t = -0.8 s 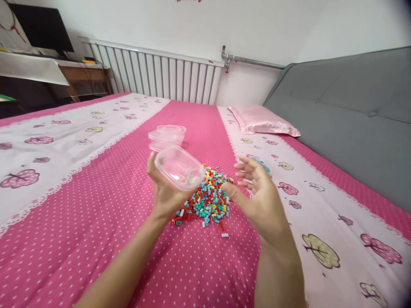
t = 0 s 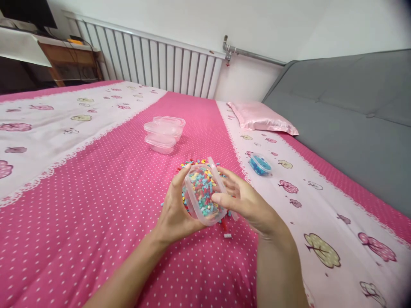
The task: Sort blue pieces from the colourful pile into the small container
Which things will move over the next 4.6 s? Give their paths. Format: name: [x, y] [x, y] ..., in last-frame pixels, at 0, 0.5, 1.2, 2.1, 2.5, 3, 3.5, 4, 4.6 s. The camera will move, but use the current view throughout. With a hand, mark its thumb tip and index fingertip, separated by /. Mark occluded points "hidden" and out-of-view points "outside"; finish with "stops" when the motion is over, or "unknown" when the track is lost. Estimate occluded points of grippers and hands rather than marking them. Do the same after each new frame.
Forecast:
clear plastic container: [204, 195] [161, 169] [137, 162] [154, 175] [162, 185] [174, 219] [174, 220] [175, 232] [179, 241]
clear plastic lid: [220, 186] [257, 169] [248, 175] [248, 175] [248, 175] hidden hidden hidden hidden
left hand: [214, 216]/[189, 167] [177, 181]/[142, 150] [156, 172]/[112, 147] [162, 180]/[143, 168] [166, 195]/[146, 175] [162, 248]/[166, 209] [175, 195]/[180, 189] [168, 200]/[165, 208] [173, 200]/[162, 213]
right hand: [212, 195]/[215, 165] [240, 178]/[263, 173] [157, 220]/[147, 215] [187, 188]/[185, 179] [186, 197]/[180, 198] [228, 178]/[221, 175] [216, 182]/[208, 178] [215, 183]/[210, 180] [219, 184]/[213, 182]

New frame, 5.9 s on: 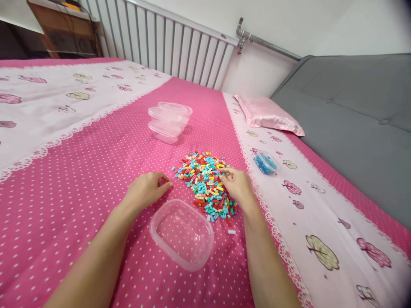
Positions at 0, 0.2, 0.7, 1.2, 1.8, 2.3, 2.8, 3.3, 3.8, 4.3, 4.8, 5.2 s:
right hand: [221, 176]/[218, 172] [220, 176]/[219, 174] [223, 169]/[222, 170] [246, 161]/[237, 159] [222, 179]/[228, 182] [235, 163]/[233, 164] [245, 158]/[241, 158] [223, 177]/[226, 183] [219, 177]/[224, 179] [238, 161]/[239, 161] [217, 170]/[217, 166] [212, 177]/[210, 173]

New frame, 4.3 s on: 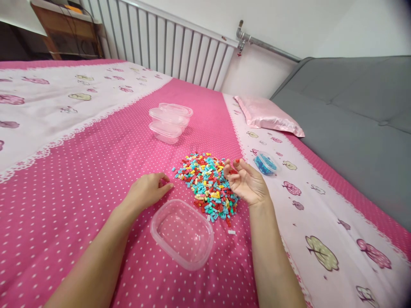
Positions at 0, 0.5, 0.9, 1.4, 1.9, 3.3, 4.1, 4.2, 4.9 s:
handful of small red pieces: [234, 167] hidden hidden hidden [230, 170] hidden [256, 161] [258, 163] hidden
left hand: [171, 184]/[168, 184] [171, 184]/[168, 184] [171, 184]/[168, 185] [171, 185]/[168, 185] [171, 185]/[168, 184] [171, 185]/[168, 185] [172, 184]/[169, 184] [173, 184]/[169, 184] [151, 196]/[149, 190]
right hand: [238, 161]/[239, 161] [217, 170]/[217, 167] [212, 177]/[210, 173] [216, 179]/[215, 178] [227, 162]/[228, 162] [213, 181]/[211, 182] [258, 163]/[257, 162] [261, 164]/[259, 162] [240, 197]/[237, 192]

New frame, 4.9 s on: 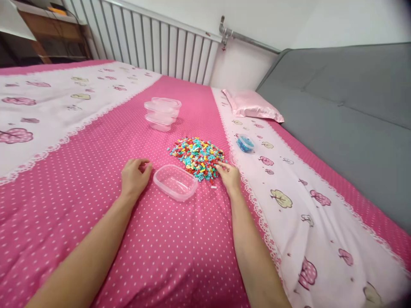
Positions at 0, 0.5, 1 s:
left hand: [150, 164]/[148, 163] [132, 215]/[129, 202] [131, 216]/[130, 206]
right hand: [217, 164]/[217, 163] [220, 163]/[221, 165] [210, 162]/[207, 164]

